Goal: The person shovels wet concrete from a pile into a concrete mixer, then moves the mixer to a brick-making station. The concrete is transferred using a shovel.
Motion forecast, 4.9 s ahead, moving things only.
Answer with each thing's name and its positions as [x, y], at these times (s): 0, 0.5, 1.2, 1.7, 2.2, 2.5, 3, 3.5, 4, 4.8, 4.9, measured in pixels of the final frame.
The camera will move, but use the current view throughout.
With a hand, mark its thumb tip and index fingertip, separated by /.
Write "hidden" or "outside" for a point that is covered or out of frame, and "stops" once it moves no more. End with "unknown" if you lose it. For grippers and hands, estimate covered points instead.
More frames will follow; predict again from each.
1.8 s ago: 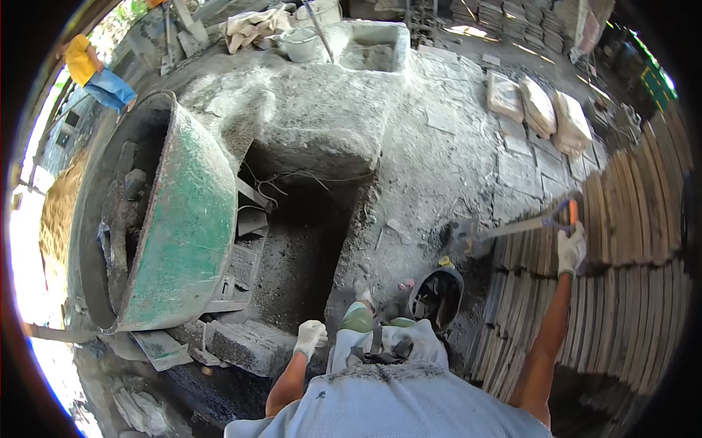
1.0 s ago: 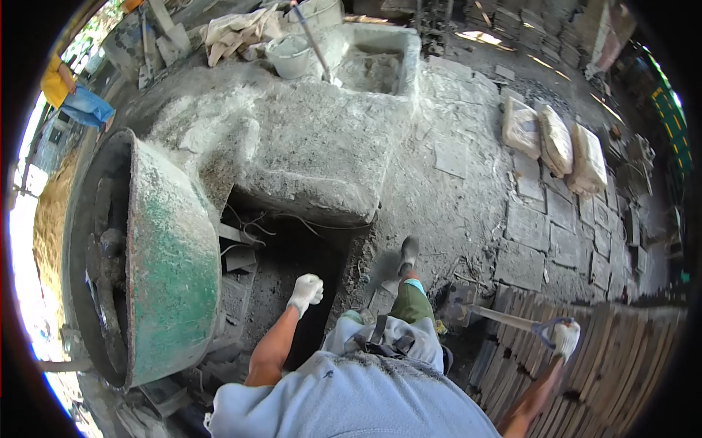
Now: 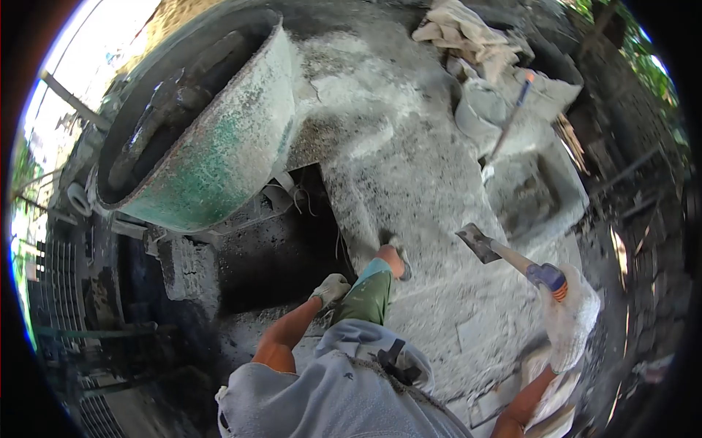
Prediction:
shovel with blue and orange D-handle: [513, 258] [434, 26] outside outside [229, 3] outside [204, 56] [190, 61] [212, 12] outside [211, 12]
left hand: [349, 288]/[346, 286] [385, 154]/[369, 146] outside [260, 16]/[258, 11] [249, 24]/[246, 24] [234, 3]/[230, 6] [213, 71]/[212, 71] [198, 79]/[199, 78] [221, 39]/[218, 42] outside [214, 10]/[210, 16]
right hand: [548, 287]/[560, 269] [486, 22]/[479, 3] unknown

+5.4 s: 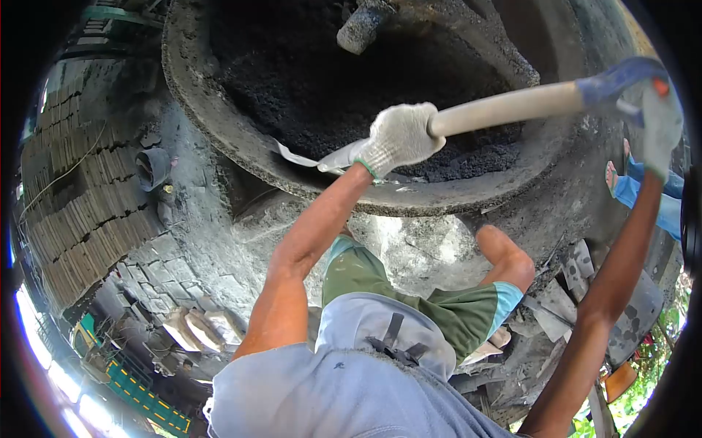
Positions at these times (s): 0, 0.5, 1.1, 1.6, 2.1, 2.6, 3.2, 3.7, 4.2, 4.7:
shovel with blue and orange D-handle: [441, 124] [418, 111] [438, 118] [446, 157] [493, 132] [342, 131] [519, 143] [529, 117] [528, 93] [513, 97]
left hand: [431, 137]/[424, 125] [430, 126]/[413, 114] [443, 132]/[434, 123] [441, 166]/[437, 162] [468, 107]/[468, 89] unknown
right hand: [619, 72]/[631, 68] [547, 10]/[568, 18] [486, 36]/[497, 38] [486, 115]/[501, 104] [524, 55]/[531, 53] [354, 139]/[364, 126] [492, 148]/[496, 138] [516, 118]/[517, 109] [520, 97]/[521, 93] [501, 109]/[501, 103]

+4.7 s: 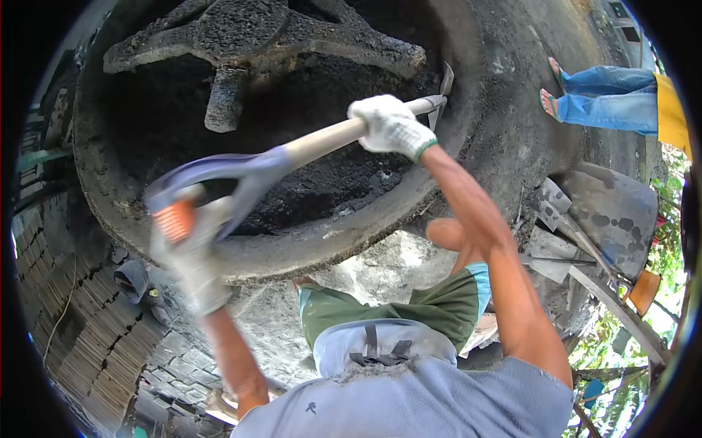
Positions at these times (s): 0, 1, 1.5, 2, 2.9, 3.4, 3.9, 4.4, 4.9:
shovel with blue and orange D-handle: [353, 129] [281, 148] [432, 280] [311, 176] [310, 380] [306, 430] [309, 390] [186, 231] [188, 231]
left hand: [212, 207]/[194, 192] [63, 156]/[50, 145] [564, 353]/[583, 320] outside unknown
right hand: [364, 132]/[362, 126] [282, 158]/[285, 139] [414, 234]/[417, 212] [313, 166]/[324, 149] [343, 299]/[356, 261] outside unknown

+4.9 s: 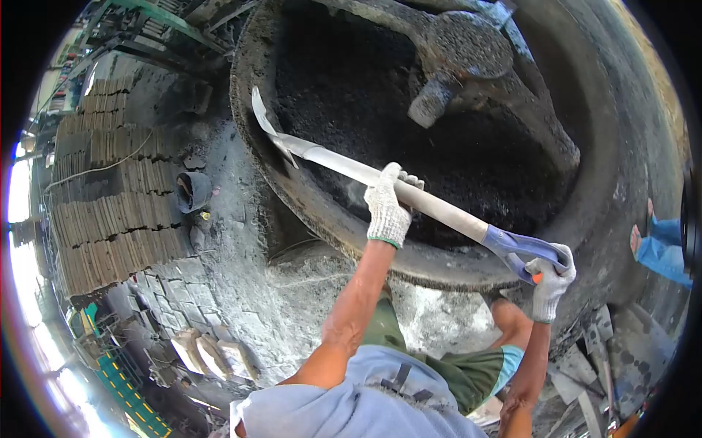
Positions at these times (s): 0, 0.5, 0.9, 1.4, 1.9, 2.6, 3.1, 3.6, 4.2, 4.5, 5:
shovel with blue and orange D-handle: [386, 183] [360, 152] [381, 123] [355, 129] [464, 201] [548, 239] [574, 251] [515, 247] [500, 170] [441, 95] [421, 65]
left hand: [390, 162]/[394, 169] [354, 124]/[354, 128] [378, 103]/[383, 111] [353, 111]/[357, 119] [482, 186]/[472, 182] [556, 232]/[550, 232] [580, 247]/[573, 247] [529, 245]/[521, 248] [522, 170]/[511, 168] [469, 119]/[459, 118] [442, 79]/[436, 88]
right hand: [533, 258]/[540, 247] [474, 229]/[483, 223] [466, 178]/[476, 175] [436, 180]/[450, 176] [547, 362]/[549, 363] [528, 392]/[524, 396] [523, 390]/[519, 395] [522, 401]/[520, 402] [527, 350]/[524, 349] [500, 223]/[499, 230] [476, 153]/[471, 161]

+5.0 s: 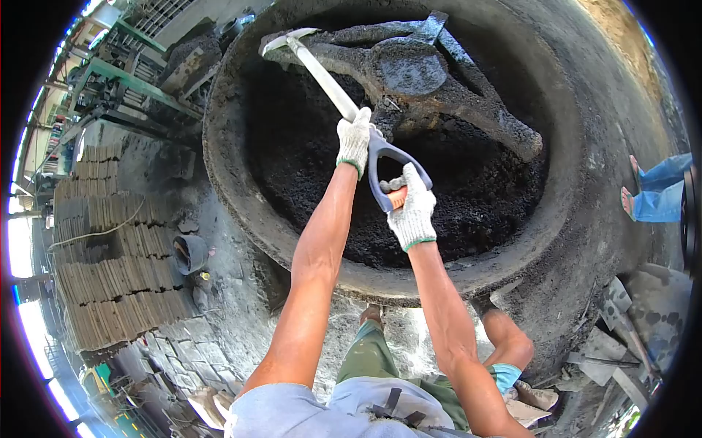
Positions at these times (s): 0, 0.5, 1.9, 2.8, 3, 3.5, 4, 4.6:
shovel with blue and orange D-handle: [342, 102] [350, 122] [327, 330] [260, 408] [250, 412] [226, 410] [211, 389] [193, 356]
left hand: [368, 108]/[366, 118] [378, 145]/[376, 149] [292, 294]/[292, 296] [233, 400]/[236, 400] [228, 405]/[231, 404] [212, 410]/[216, 410] [207, 393]/[211, 391] [179, 347]/[184, 347]
right hand: [408, 166]/[406, 175] [408, 185]/[403, 187] [472, 403]/[474, 401] [355, 417]/[356, 418] [322, 411]/[323, 411] [255, 383]/[258, 383] [210, 360]/[214, 357] [206, 354]/[209, 352]

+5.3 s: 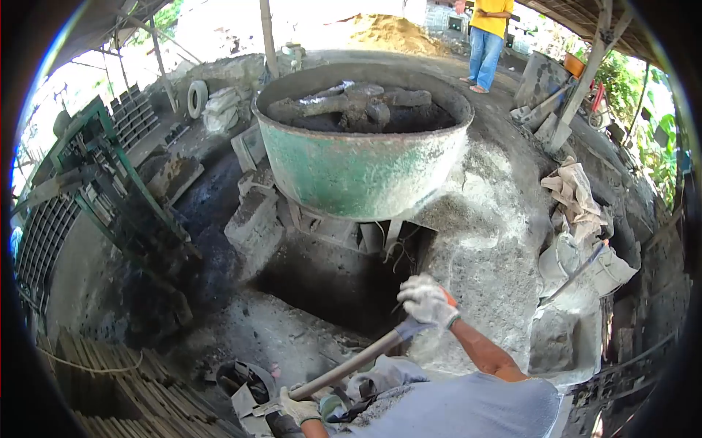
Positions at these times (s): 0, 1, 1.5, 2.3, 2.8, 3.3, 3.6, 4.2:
shovel with blue and orange D-handle: [342, 371] [326, 321] [323, 308] [259, 275] [242, 228] [232, 199] [224, 205] [216, 248]
left hand: [280, 389]/[291, 388] [252, 349]/[254, 352] [252, 375]/[252, 379] [195, 333]/[197, 335] [182, 305]/[183, 308] [172, 269]/[173, 272] [162, 252]/[163, 255] [173, 223]/[174, 226]
right hand: [406, 307]/[401, 300] [330, 339]/[334, 320] [323, 320]/[328, 309] [257, 286]/[260, 278] [238, 234]/[241, 228] [227, 200]/[231, 197] [219, 204]/[227, 201] [209, 244]/[227, 245]

